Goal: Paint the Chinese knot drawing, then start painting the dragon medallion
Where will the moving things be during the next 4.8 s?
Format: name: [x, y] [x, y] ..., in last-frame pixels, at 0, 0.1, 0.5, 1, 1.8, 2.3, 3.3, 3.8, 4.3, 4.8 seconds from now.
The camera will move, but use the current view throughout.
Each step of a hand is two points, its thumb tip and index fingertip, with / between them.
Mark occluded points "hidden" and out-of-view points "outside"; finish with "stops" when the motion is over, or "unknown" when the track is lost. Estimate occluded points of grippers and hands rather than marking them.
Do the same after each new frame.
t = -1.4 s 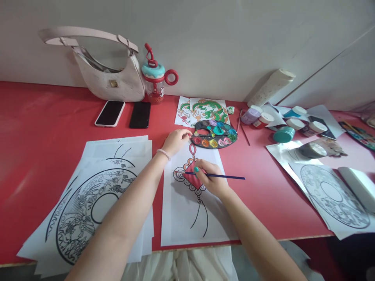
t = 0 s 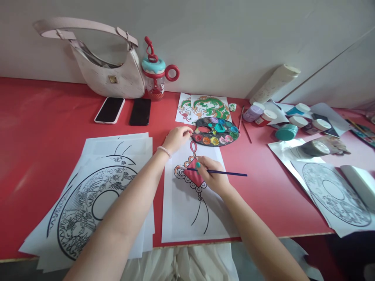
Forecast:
dark blue paintbrush: [213, 172] [212, 171] [213, 171] [215, 171] [219, 170] [217, 171] [211, 177] [223, 167] [230, 151] [230, 151]
right hand: [198, 164]/[206, 171] [198, 163]/[206, 171] [199, 162]/[206, 171] [200, 161]/[208, 171] [202, 161]/[210, 170] [201, 161]/[209, 170] [196, 168]/[203, 176] [206, 157]/[211, 168] [220, 144]/[223, 150] [221, 142]/[227, 151]

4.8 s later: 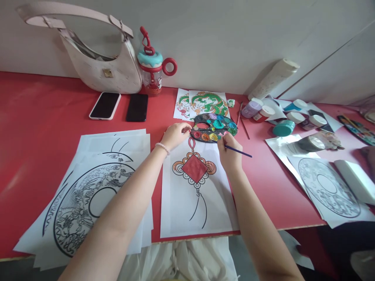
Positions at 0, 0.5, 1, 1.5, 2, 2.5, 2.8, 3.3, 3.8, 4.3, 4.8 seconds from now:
dark blue paintbrush: [228, 147] [237, 148] [214, 161] [213, 163] stops
right hand: [219, 138]/[225, 147] [224, 137]/[225, 149] [198, 156]/[203, 165] [196, 159]/[201, 166] [194, 161]/[200, 168] [195, 160]/[201, 168] [196, 159]/[201, 166] [197, 158]/[203, 165] [199, 157]/[205, 165] [194, 161]/[201, 170] [196, 160]/[201, 168]

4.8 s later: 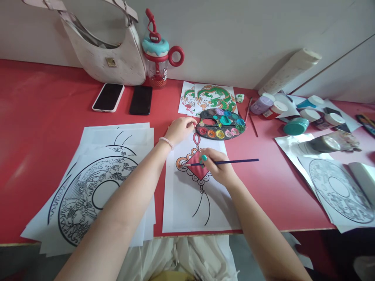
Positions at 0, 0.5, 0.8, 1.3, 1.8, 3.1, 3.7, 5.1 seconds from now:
dark blue paintbrush: [220, 162] [219, 163] [223, 162] [226, 163] [226, 165] [224, 167] [228, 166] [234, 146]
right hand: [202, 156]/[206, 165] [200, 157]/[205, 166] [205, 155]/[210, 167] [206, 157]/[211, 167] [207, 158]/[212, 168] [204, 160]/[208, 170] [206, 157]/[210, 168] [227, 137]/[231, 144]

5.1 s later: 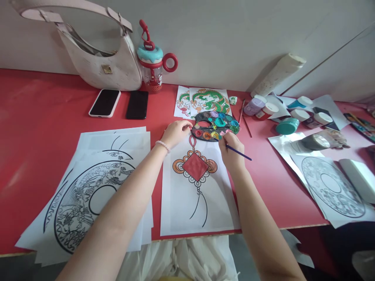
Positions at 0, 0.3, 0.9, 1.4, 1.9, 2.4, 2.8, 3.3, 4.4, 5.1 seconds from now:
dark blue paintbrush: [229, 147] [227, 147] [218, 168] [212, 169] [217, 166] [215, 164] [214, 166] [218, 165] [232, 148] [219, 163]
right hand: [221, 139]/[225, 146] [221, 138]/[226, 146] [198, 159]/[202, 168] [195, 161]/[201, 169] [197, 159]/[202, 169] [198, 156]/[205, 166] [197, 157]/[206, 167] [199, 156]/[207, 166] [224, 139]/[230, 147] [200, 158]/[205, 167]

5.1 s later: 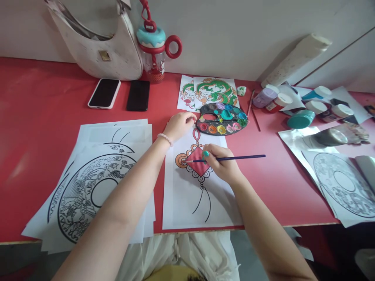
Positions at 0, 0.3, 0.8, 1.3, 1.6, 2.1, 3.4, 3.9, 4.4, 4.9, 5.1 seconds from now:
dark blue paintbrush: [225, 158] [224, 159] [227, 159] [227, 159] [227, 159] [226, 159] [240, 142] [239, 144] [260, 146] [228, 160] [231, 159]
right hand: [204, 152]/[210, 162] [204, 151]/[210, 162] [205, 151]/[209, 163] [205, 152]/[209, 161] [204, 152]/[210, 163] [205, 151]/[210, 161] [227, 133]/[230, 140] [225, 133]/[229, 140] [245, 129]/[235, 144] [206, 153]/[206, 164] [206, 153]/[208, 164]

